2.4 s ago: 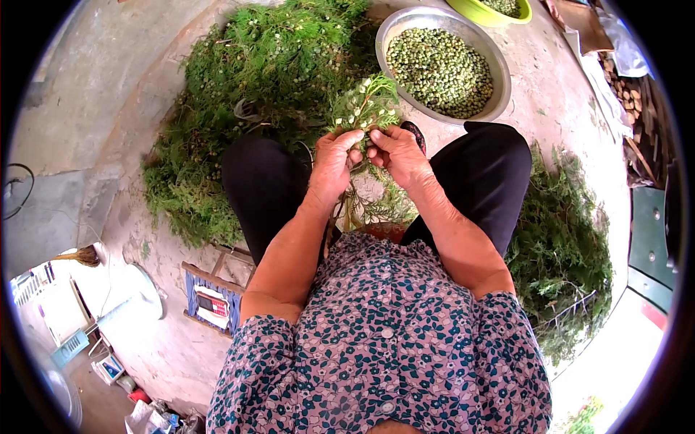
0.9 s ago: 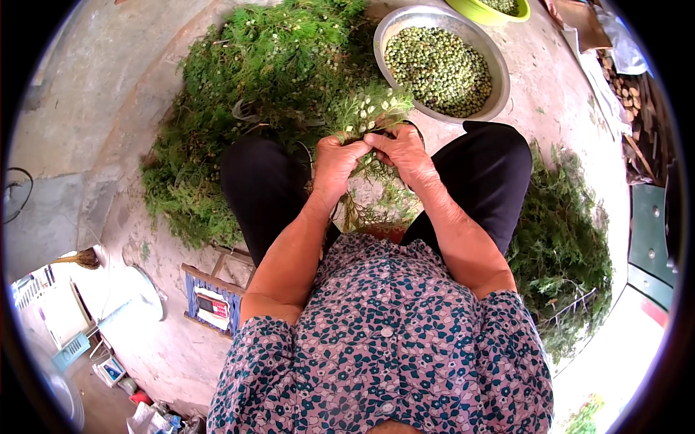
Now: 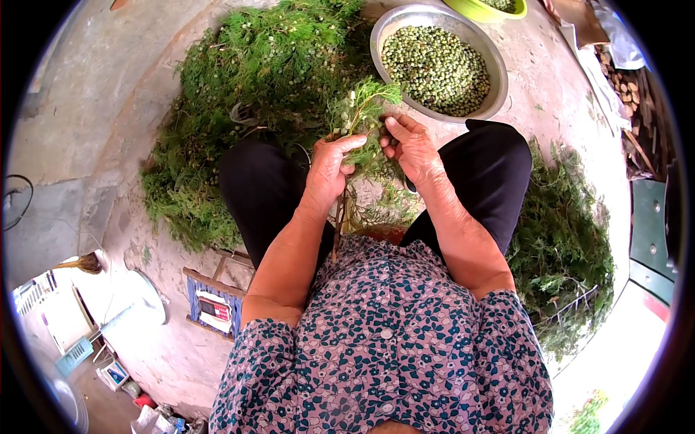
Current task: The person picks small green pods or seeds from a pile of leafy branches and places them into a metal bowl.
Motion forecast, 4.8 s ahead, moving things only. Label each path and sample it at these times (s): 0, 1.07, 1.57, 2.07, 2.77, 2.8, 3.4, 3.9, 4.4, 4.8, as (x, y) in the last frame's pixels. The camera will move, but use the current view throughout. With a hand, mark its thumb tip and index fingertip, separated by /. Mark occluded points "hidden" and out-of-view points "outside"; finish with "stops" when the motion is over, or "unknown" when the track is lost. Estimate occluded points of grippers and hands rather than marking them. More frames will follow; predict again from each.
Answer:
right hand: (387, 121)/(383, 117) (393, 117)/(391, 120) (382, 131)/(377, 126) (385, 127)/(380, 130) (430, 97)/(424, 93) (424, 99)/(419, 94) (374, 128)/(372, 128) (368, 138)/(368, 133) (388, 119)/(384, 118) (381, 123)/(379, 129)

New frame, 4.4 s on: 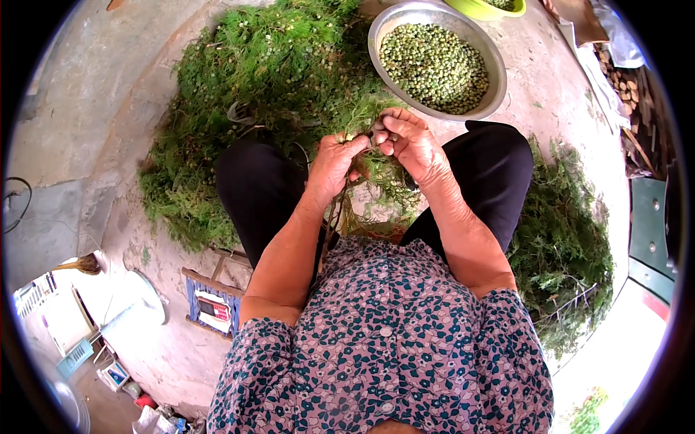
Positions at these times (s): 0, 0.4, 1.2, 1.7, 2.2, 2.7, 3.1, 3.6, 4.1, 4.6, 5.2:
leafy cypress branch with green pods: (363, 143) (364, 145) (363, 146) (363, 151) (363, 149) (365, 143) (365, 124) (362, 80) (333, 40) stops
left hand: (367, 139)/(369, 141) (369, 140)/(367, 145) (368, 138)/(369, 143) (367, 138)/(373, 140) (363, 136)/(372, 139) (357, 128)/(354, 127) (333, 84)/(363, 92) (333, 44)/(344, 42) (313, 15)/(329, 7) (327, 13)/(334, 12) (328, 19)/(326, 11)
right hand: (387, 117)/(383, 116) (380, 120)/(378, 127) (374, 125)/(370, 129) (358, 142)/(360, 135) (358, 141)/(360, 136) (425, 81)/(420, 82) (492, 44)/(486, 41) (455, 5)/(446, 2) (344, 1)/outside (344, 14)/(346, 2) (342, 11)/outside

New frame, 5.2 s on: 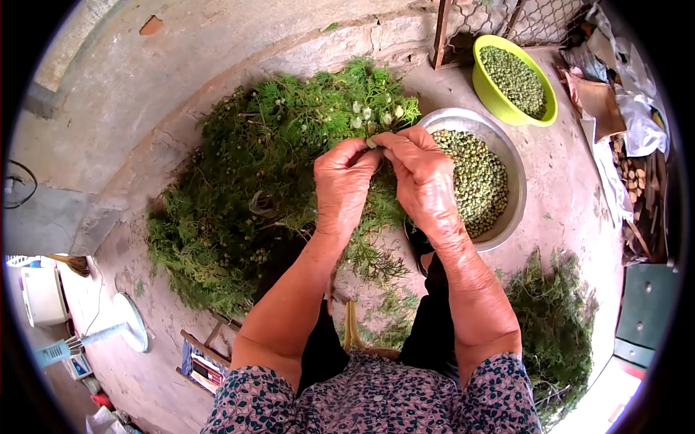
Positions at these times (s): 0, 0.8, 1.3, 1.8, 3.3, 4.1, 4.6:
leafy cypress branch with green pods: (377, 184) (372, 187) (376, 195) (374, 199) (376, 209) stops
left hand: (376, 154)/(376, 144) (373, 149)/(378, 141) (382, 159)/(381, 155) (373, 158)/(372, 159) (376, 158)/(377, 153) stops
right hand: (394, 155)/(380, 137) (382, 162)/(375, 154) (399, 141)/(394, 145) (380, 154)/(384, 148) (388, 158)/(384, 154) (390, 156)/(385, 157) (403, 140)/(396, 157)

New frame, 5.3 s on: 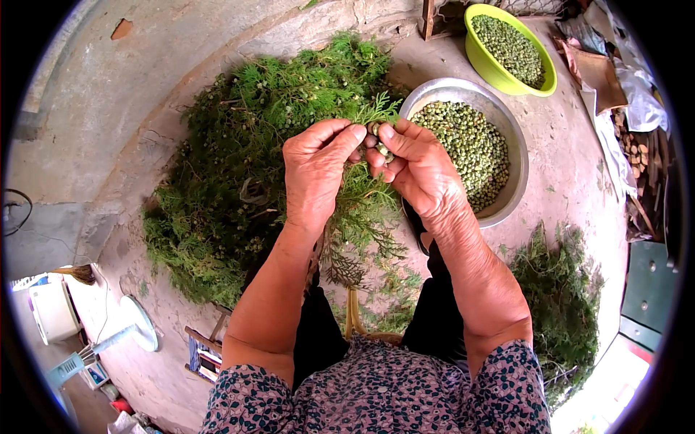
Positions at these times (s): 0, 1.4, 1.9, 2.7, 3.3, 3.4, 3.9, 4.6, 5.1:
leafy cypress branch with green pods: (362, 193) (372, 184) (371, 185) (373, 184) (369, 187) (370, 187) (370, 187) (376, 190) (358, 179)
left hand: (361, 131)/(362, 126) (366, 127)/(364, 125) (366, 132)/(363, 130) (364, 138)/(364, 133) (362, 139)/(362, 139) (362, 140)/(361, 139) (368, 145)/(370, 139) (381, 151)/(382, 146) (339, 120)/(342, 116)
right hand: (383, 124)/(370, 127) (399, 125)/(398, 122) (389, 133)/(386, 129) (395, 137)/(384, 115) (380, 141)/(376, 129) (378, 145)/(373, 135) (384, 136)/(379, 132) (424, 104)/(420, 101) (473, 111)/(462, 111)

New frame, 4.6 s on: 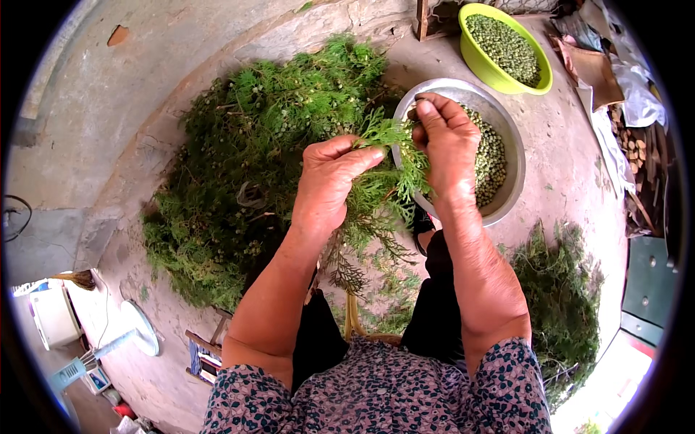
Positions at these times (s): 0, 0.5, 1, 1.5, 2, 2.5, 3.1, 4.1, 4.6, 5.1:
leafy cypress branch with green pods: (372, 190) (354, 180) (345, 159) (339, 147) (354, 124) (362, 117) (343, 128) (340, 140) (347, 154) (347, 155)
left hand: (376, 151)/(378, 146) (334, 121)/(338, 118) (298, 119)/(314, 110) (279, 109)/(294, 105) (294, 118)/(297, 116) (330, 130)/(334, 129) (306, 119)/(312, 122) (349, 128)/(347, 129) (359, 134)/(354, 132) (355, 132)/(354, 130)
right hand: (419, 105)/(415, 101) (469, 110)/(458, 111) (482, 114)/(475, 112) (355, 210)/(365, 187) (390, 162)/(382, 163) (392, 166)/(378, 166) (390, 153)/(382, 151) (392, 124)/(387, 114) (373, 136)/(370, 134) (395, 117)/(387, 120)

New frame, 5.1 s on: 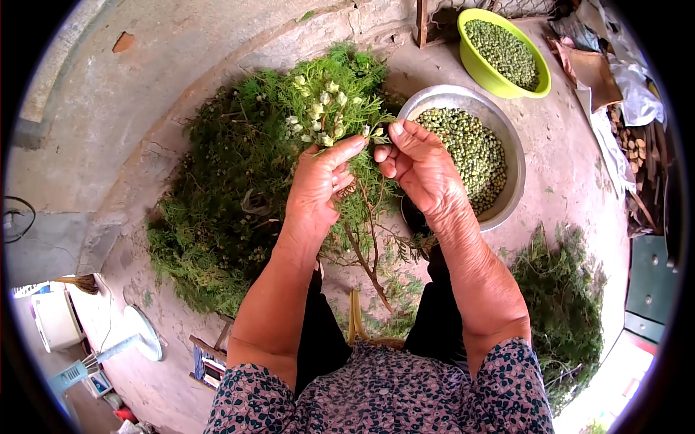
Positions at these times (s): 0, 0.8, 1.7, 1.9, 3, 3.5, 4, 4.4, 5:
leafy cypress branch with green pods: (350, 163) (353, 167) (354, 169) stops
left hand: (357, 140)/(356, 138) (368, 145)/(358, 138) (376, 147)/(369, 150) (379, 155)/(369, 153) (352, 143)/(349, 149) (349, 143)/(348, 148) (340, 141)/(339, 148) (353, 145)/(355, 148) (337, 141)/(335, 147)
right hand: (395, 125)/(387, 128) (419, 114)/(414, 114) (395, 130)/(390, 128) (376, 136)/(373, 135) (395, 141)/(388, 130) (385, 134)/(383, 131) (427, 114)/(425, 112) (409, 117)/(399, 116) (413, 121)/(407, 122)

